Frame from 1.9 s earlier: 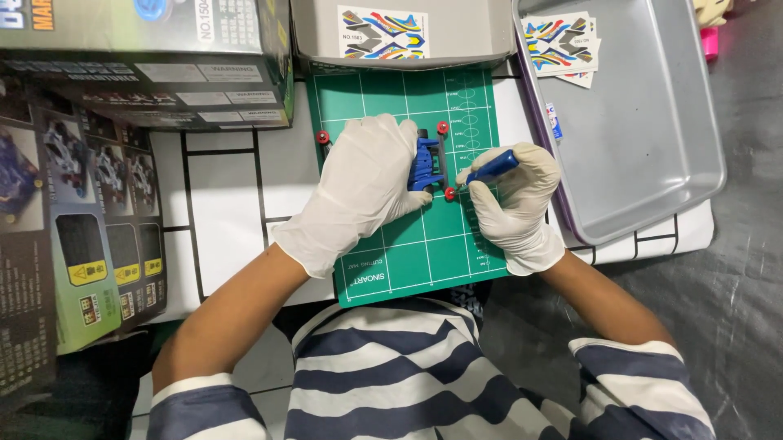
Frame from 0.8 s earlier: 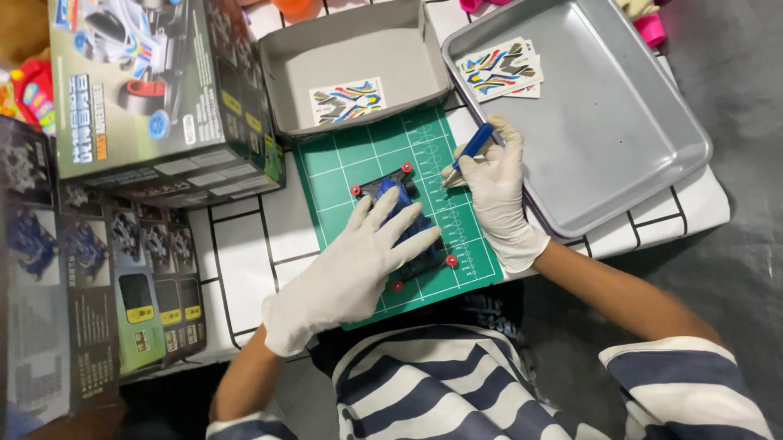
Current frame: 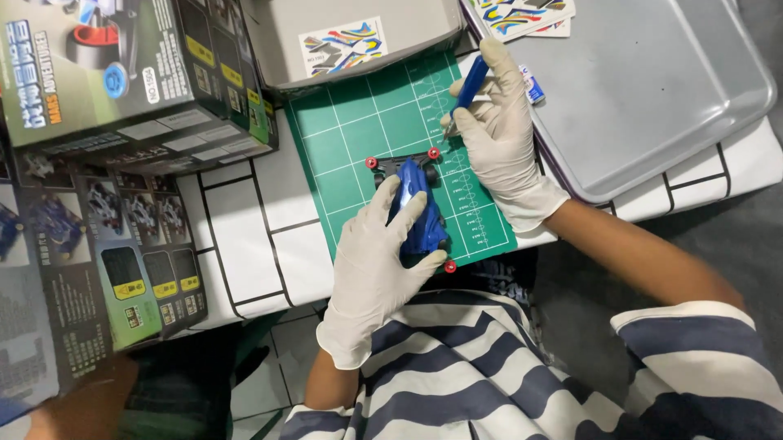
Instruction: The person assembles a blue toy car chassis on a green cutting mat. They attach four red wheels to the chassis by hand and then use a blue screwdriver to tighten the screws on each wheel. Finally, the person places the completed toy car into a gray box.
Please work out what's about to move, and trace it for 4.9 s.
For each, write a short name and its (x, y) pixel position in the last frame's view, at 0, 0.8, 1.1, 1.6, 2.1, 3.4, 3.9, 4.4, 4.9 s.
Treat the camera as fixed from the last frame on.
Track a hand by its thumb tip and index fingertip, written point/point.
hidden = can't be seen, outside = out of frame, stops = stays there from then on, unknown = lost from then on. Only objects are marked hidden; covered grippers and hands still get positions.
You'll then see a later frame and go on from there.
blue toy car: (415, 214) (410, 212) (410, 213) (407, 213) (410, 215) (407, 216) (410, 213) (400, 219) (396, 220)
blue screwdriver: (470, 88) (453, 115) (450, 115) (446, 117) (452, 122) (477, 95) (475, 95) (371, 132) (380, 148)
left hand: (444, 255)/(423, 196) (419, 233)/(413, 203) (420, 234)/(411, 203) (416, 233)/(408, 203) (420, 231)/(412, 201) (397, 248)/(363, 212) (421, 231)/(384, 197) (412, 226)/(391, 214) (412, 231)/(388, 212)
right hand: (455, 110)/(487, 48) (444, 134)/(464, 85) (441, 134)/(459, 89) (433, 136)/(453, 87) (435, 133)/(456, 85) (455, 113)/(488, 58) (454, 117)/(488, 54) (373, 154)/(373, 96) (381, 164)/(386, 111)

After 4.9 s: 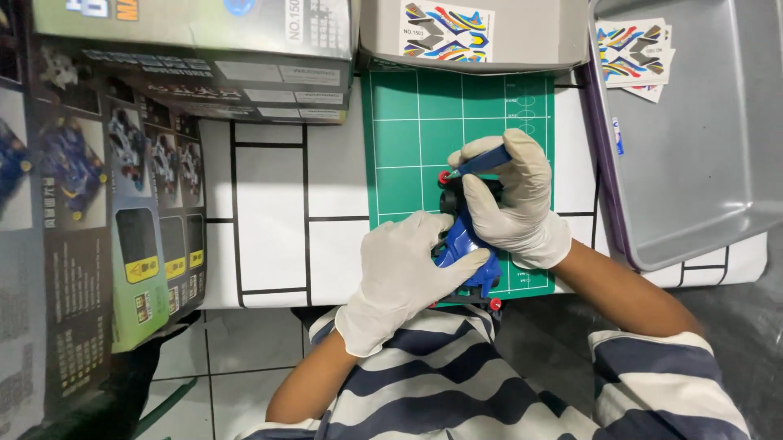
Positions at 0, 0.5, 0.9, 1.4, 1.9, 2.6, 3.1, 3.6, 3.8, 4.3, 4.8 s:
blue screwdriver: (482, 163) (473, 160) (469, 160) (462, 167) (453, 169) (459, 171) (457, 180) (457, 164) (461, 161) (450, 158) (567, 151)
left hand: (483, 259)/(453, 227) (491, 253)/(436, 183) (474, 249)/(439, 181) (469, 251)/(437, 178) (468, 245)/(433, 183) (469, 250)/(433, 184) (469, 252)/(433, 183) (469, 251)/(433, 191) (472, 249)/(432, 187) (470, 245)/(432, 190) (467, 259)/(429, 193)
right hand: (468, 177)/(514, 128) (461, 175)/(494, 131) (456, 168)/(480, 138) (446, 173)/(473, 140) (447, 173)/(453, 152) (432, 175)/(436, 168) (421, 180)/(441, 178) (422, 174)/(439, 174) (421, 180)/(431, 170) (412, 189)/(434, 172) (499, 161)/(522, 147)

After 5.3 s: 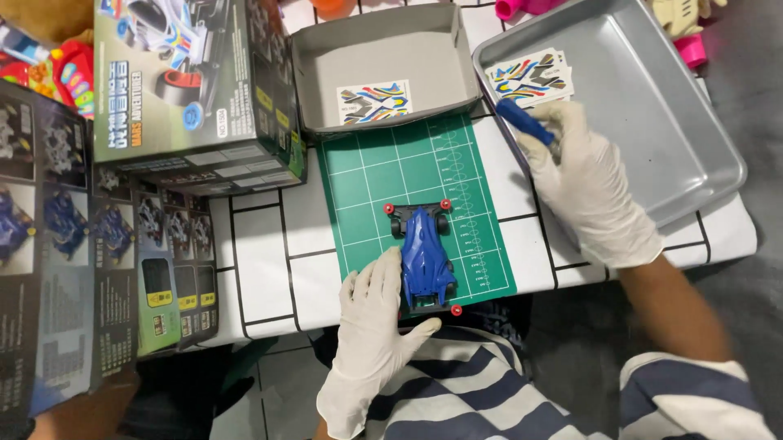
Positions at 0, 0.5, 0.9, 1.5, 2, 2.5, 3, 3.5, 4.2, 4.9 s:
blue toy car: (423, 255) (426, 260) (423, 261) (423, 255) (413, 254) (406, 246) (428, 215) (492, 160) (414, 225) (419, 246)
blue screwdriver: (527, 125) (405, 74) (404, 61) (604, 146) (599, 154) stops
gray cardboard box: (384, 71) (384, 71) (384, 71) (384, 71) (384, 71) (384, 71) (384, 71) (378, 72) (422, 234) (420, 241)
left hand: (442, 319)/(395, 251) (434, 320)/(393, 257) (448, 315)/(387, 256) (463, 312)/(383, 246) (426, 314)/(380, 227) (392, 299)/(391, 187) (379, 317)/(327, 137) (377, 132)/(360, 128) (416, 299)/(405, 315) (365, 341)/(339, 312)
right hand: (522, 137)/(540, 114) (411, 72)/(413, 68) (416, 59)/(414, 61) (607, 155)/(620, 166) (477, 214)/(451, 171) (433, 259)/(416, 214) (432, 236)/(435, 208) (487, 194)/(487, 140) (433, 249)/(422, 198) (508, 257)/(508, 199)

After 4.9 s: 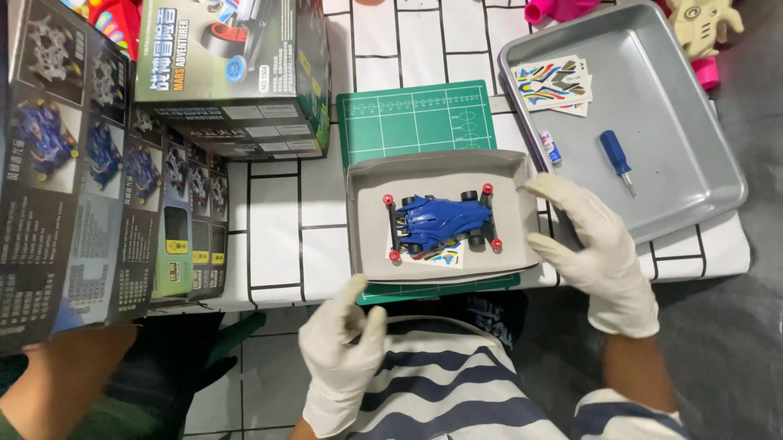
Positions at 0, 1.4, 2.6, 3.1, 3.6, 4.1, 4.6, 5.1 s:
blue toy car: (442, 222) (436, 225) (439, 218) (437, 215) (437, 217) (433, 222) (433, 223) (427, 206)
left hand: (381, 308)/(359, 277) (420, 281)/(348, 221) (415, 266)/(353, 220) (372, 243)/(323, 204) (428, 259)/(420, 203) (417, 259)/(420, 198) (419, 262)/(419, 197) (377, 248)/(334, 190)
right hand: (527, 239)/(533, 185) (481, 243)/(484, 211) (479, 218)/(468, 205) (549, 240)/(552, 229) (525, 237)/(541, 208) (519, 238)/(534, 210) (519, 241)/(536, 212) (523, 240)/(543, 210)

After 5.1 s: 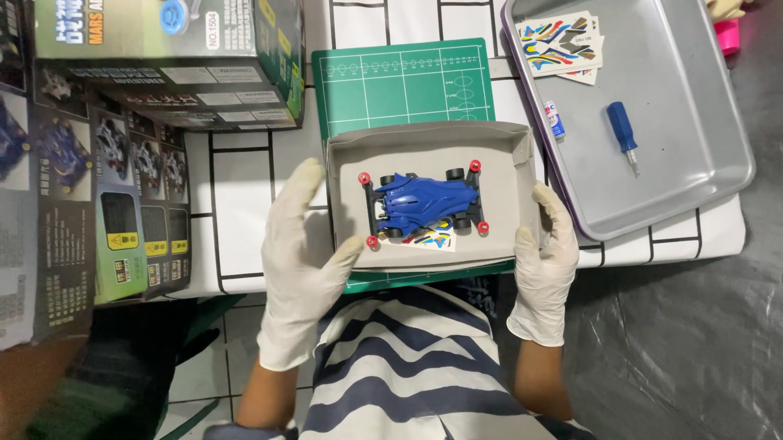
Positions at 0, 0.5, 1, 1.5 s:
gray cardboard box: (433, 198) (434, 199) (440, 203) (451, 220)
left hand: (363, 240)/(312, 172) (379, 250)/(331, 204) (350, 242)/(342, 226) (373, 248)/(319, 206)
right hand: (521, 224)/(544, 191) (524, 237)/(537, 184) (529, 212)/(543, 173) (569, 231)/(571, 196)

